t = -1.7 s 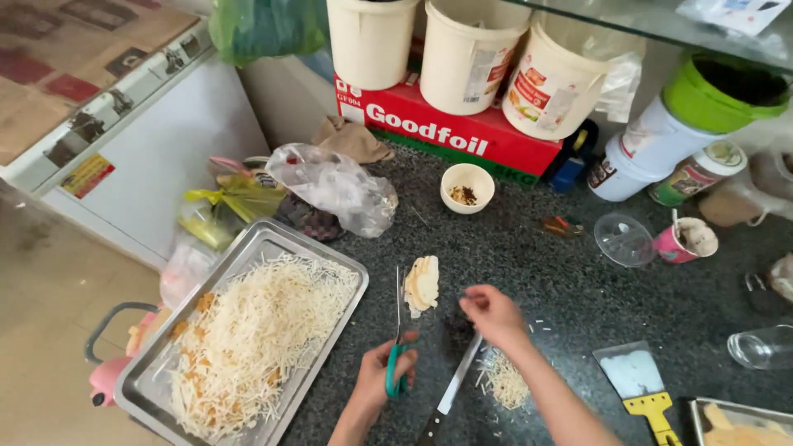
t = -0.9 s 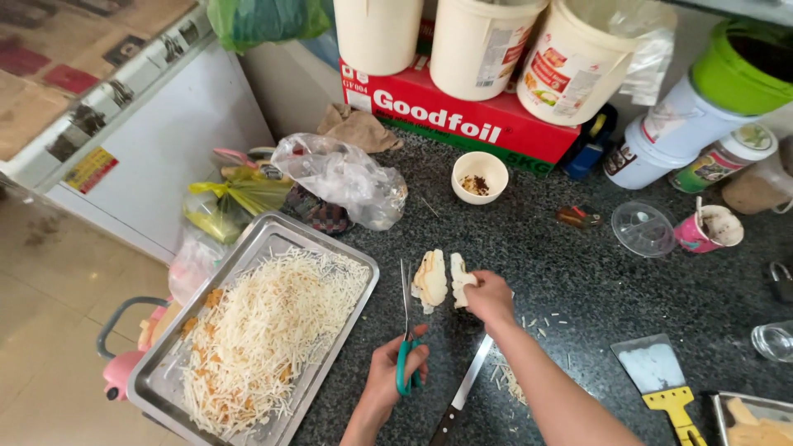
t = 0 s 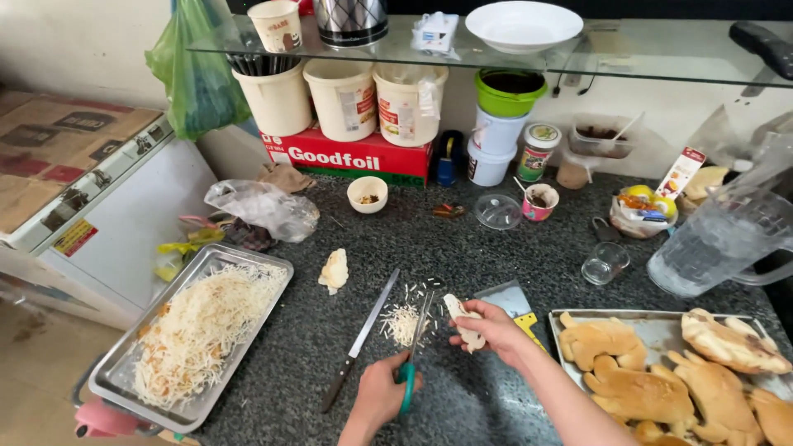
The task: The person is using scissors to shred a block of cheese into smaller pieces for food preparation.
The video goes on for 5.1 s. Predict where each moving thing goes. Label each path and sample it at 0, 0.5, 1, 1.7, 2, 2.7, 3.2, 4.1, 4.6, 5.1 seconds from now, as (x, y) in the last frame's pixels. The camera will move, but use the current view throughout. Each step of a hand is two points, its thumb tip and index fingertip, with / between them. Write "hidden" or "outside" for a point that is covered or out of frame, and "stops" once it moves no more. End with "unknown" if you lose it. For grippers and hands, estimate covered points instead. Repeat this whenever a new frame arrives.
pale slice of cheese: (465, 323) (482, 328) (446, 319) (445, 327) (446, 328) (442, 322) stops
left hand: (418, 381)/(405, 359) (431, 379)/(418, 358) (419, 366)/(419, 355) (417, 377)/(412, 374) (421, 375)/(421, 369) (415, 372)/(413, 353) stops
right hand: (460, 321)/(455, 311) (467, 322)/(464, 319) (441, 324)/(440, 323) (445, 326)/(444, 329) (447, 327)/(445, 328) (445, 322)/(443, 322) stops

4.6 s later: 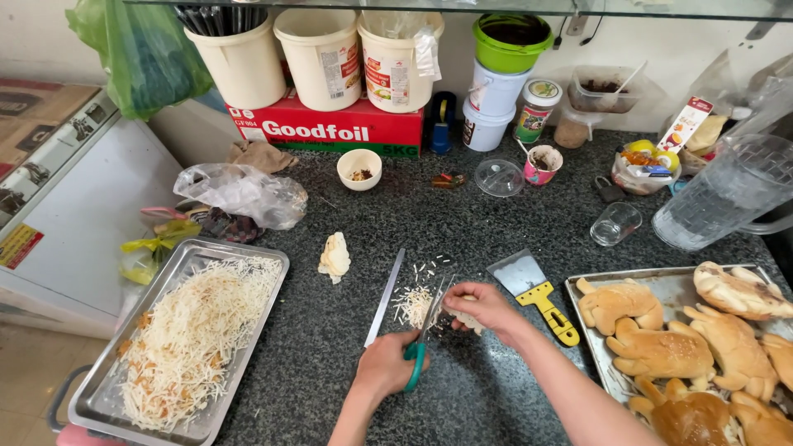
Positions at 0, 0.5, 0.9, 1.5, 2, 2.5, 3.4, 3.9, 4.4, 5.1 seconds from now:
pale slice of cheese: (466, 317) (465, 318) (465, 316) (462, 314) (460, 312) (464, 310) (462, 307) (459, 305) stops

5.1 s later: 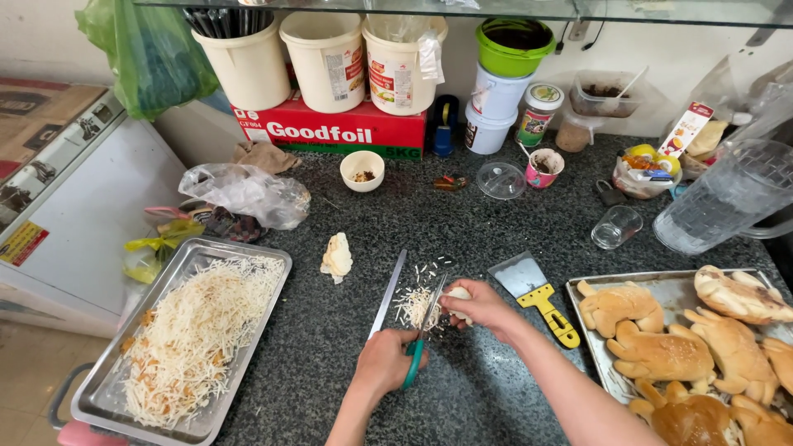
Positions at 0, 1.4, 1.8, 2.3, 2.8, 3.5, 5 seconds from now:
left hand: (423, 358)/(417, 357) (424, 358)/(422, 347) (421, 358)/(416, 347) (424, 358)/(422, 342) stops

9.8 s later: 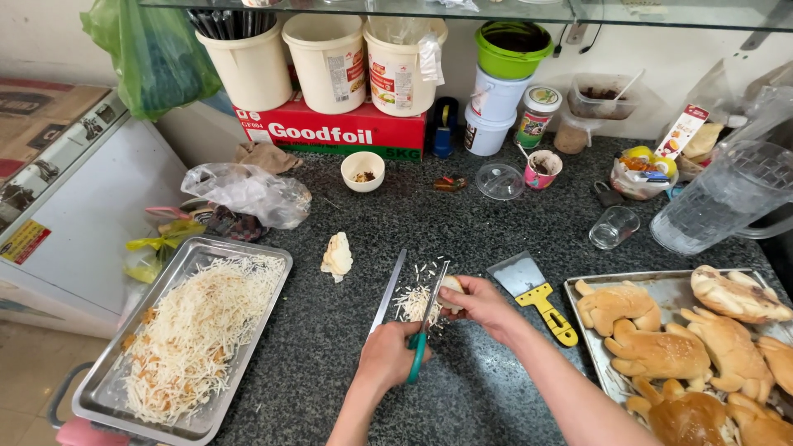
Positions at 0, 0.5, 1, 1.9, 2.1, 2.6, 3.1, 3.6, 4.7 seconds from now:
green-handled scissors: (424, 325) (417, 323) (421, 326) (425, 332) (405, 309) (395, 329) (391, 312) (394, 309) (417, 338)
pale slice of cheese: (451, 289) (449, 288) (448, 289) (467, 277) (438, 268) (403, 286) (431, 251) (429, 262) (439, 298)
left hand: (424, 357)/(425, 342) (417, 354)/(416, 339) (424, 356)/(420, 343) (403, 353)/(396, 350) (380, 316)/(378, 326) (370, 337)/(356, 336) (380, 355)/(374, 341) (400, 347)/(393, 332) (421, 365)/(416, 358)
right hand: (442, 294)/(437, 293) (441, 292)/(437, 291) (439, 295)/(435, 292) (462, 284)/(467, 283) (432, 277)/(438, 271) (398, 294)/(402, 289) (428, 247)/(427, 253) (428, 267)/(424, 269) (431, 306)/(426, 304)

